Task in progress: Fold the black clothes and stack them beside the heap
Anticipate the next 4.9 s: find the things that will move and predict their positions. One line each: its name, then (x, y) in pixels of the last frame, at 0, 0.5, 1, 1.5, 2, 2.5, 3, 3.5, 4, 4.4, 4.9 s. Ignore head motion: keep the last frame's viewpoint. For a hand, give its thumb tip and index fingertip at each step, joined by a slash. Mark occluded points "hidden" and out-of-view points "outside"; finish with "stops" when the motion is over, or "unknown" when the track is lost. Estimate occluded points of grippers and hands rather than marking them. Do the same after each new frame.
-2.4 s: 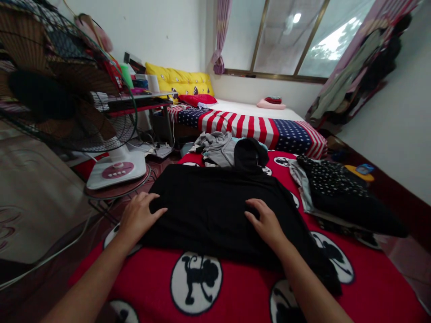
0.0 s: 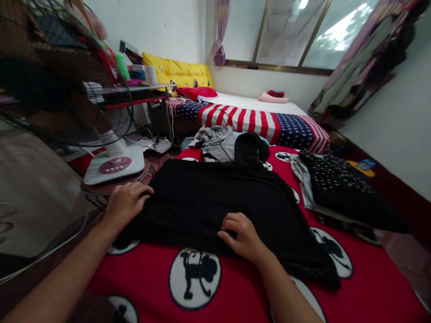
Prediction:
black long-sleeved top: (214, 208) (210, 204) (203, 203) (212, 209) (223, 211) (226, 207) (213, 214) stops
left hand: (147, 196)/(152, 195) (233, 221)/(244, 225) (249, 241)/(262, 226) (232, 240)/(234, 219) (244, 152)/(249, 142) (261, 142)/(258, 139) (258, 263)/(279, 255) (217, 212)/(224, 204) (217, 211)/(224, 204) (217, 211)/(223, 204) (205, 203)/(217, 194)
right hand: (219, 234)/(223, 235) (256, 222)/(253, 226) (309, 260)/(302, 253) (256, 214)/(252, 219) (257, 209)/(252, 211) (259, 206)/(256, 206) (297, 205)/(298, 201) (324, 245)/(323, 244) (273, 183)/(281, 179) (279, 194)/(280, 192) (241, 201)/(243, 200)

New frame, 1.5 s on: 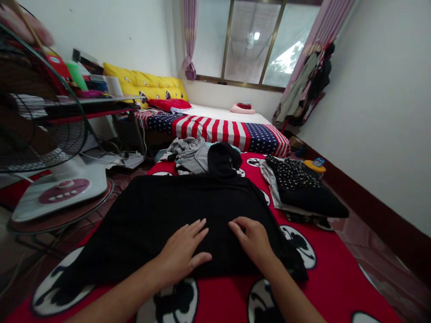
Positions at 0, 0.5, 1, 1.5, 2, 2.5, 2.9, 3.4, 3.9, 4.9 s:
black long-sleeved top: (187, 226) (200, 225) (203, 220) (188, 232) (189, 234) (186, 235) (187, 235) (189, 233) (191, 231) (189, 235)
left hand: (209, 256)/(211, 232) (217, 162)/(220, 152) (231, 151)/(229, 148) (235, 276)/(254, 262) (193, 228)/(200, 218) (193, 227)/(200, 218) (193, 227)/(199, 218) (180, 220)/(192, 208) (160, 182)/(160, 178) unknown
right hand: (231, 224)/(228, 229) (232, 218)/(228, 220) (234, 214)/(231, 215) (266, 208)/(268, 203) (289, 243)/(290, 241) (246, 189)/(253, 185) (252, 199)/(253, 197) (217, 212)/(220, 210) (219, 210)/(220, 210) (224, 209)/(223, 210)

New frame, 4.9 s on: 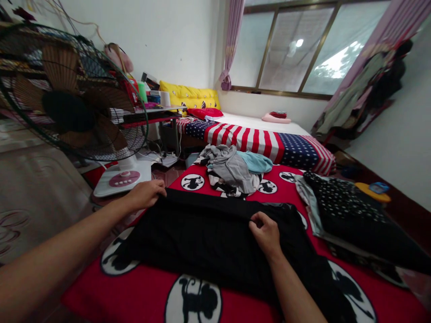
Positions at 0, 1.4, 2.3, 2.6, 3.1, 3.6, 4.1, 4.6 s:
black long-sleeved top: (215, 240) (212, 238) (203, 236) (203, 239) (213, 238) (211, 238) (210, 239) (213, 243)
right hand: (252, 223)/(252, 223) (251, 219)/(249, 224) (331, 291)/(338, 282) (308, 236)/(316, 222) (281, 235)/(281, 228) (289, 242)/(288, 230) (287, 250)/(284, 230) (282, 239)/(275, 222)

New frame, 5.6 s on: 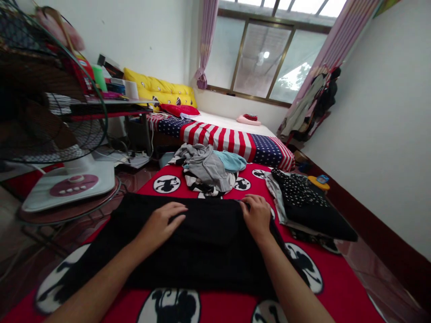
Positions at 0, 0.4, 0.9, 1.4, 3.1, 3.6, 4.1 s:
black long-sleeved top: (192, 244) (193, 247) (191, 246) (192, 246) (243, 235) (245, 244) (242, 243)
left hand: (181, 215)/(185, 210) (196, 233)/(201, 213) (157, 226)/(156, 207) (135, 215)/(128, 202) (228, 215)/(231, 205) (246, 244)/(246, 218) (249, 249)/(247, 219)
right hand: (241, 204)/(239, 203) (214, 226)/(212, 210) (214, 226)/(212, 211) (214, 226)/(213, 212) (265, 214)/(263, 207) (285, 221)/(285, 216) (270, 216)/(277, 208)

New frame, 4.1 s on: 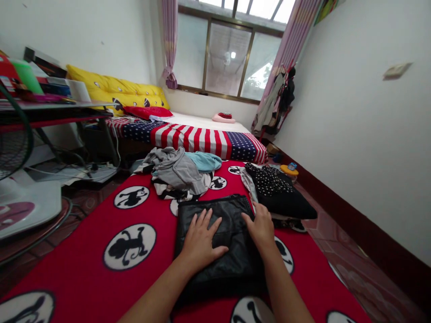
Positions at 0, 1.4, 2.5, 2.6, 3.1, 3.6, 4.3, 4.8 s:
black long-sleeved top: (219, 244) (218, 241) (237, 240) (240, 242) (275, 228) (274, 206) (274, 186) (274, 186)
left hand: (226, 249)/(222, 218) (223, 286)/(223, 236) (202, 269)/(210, 234) (205, 267)/(212, 234) (198, 251)/(203, 241) (202, 255)/(206, 251) (207, 259)/(211, 256) (190, 239)/(190, 229)
right hand: (244, 211)/(250, 201) (242, 251)/(242, 226) (199, 241)/(214, 229) (203, 241)/(216, 229) (274, 218)/(275, 216) unknown

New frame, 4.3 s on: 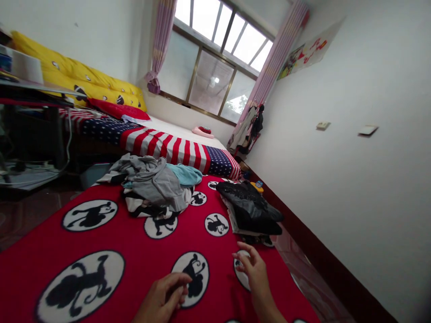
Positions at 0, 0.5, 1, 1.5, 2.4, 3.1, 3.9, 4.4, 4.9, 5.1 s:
left hand: (188, 288)/(192, 284) (170, 265)/(169, 254) (185, 230)/(188, 233) (188, 227)/(190, 232) (192, 232)/(197, 229) (190, 229)/(188, 232) (189, 229)/(186, 234) (186, 222)/(184, 225) (145, 189)/(137, 173) (140, 186)/(134, 174)
right hand: (239, 250)/(240, 245) (168, 240)/(166, 240) (182, 234)/(178, 230) (184, 231)/(180, 227) (190, 228)/(184, 229) (183, 231)/(182, 226) (182, 232)/(183, 227) (179, 233)/(182, 226) (173, 236)/(174, 232) (169, 238)/(169, 237)

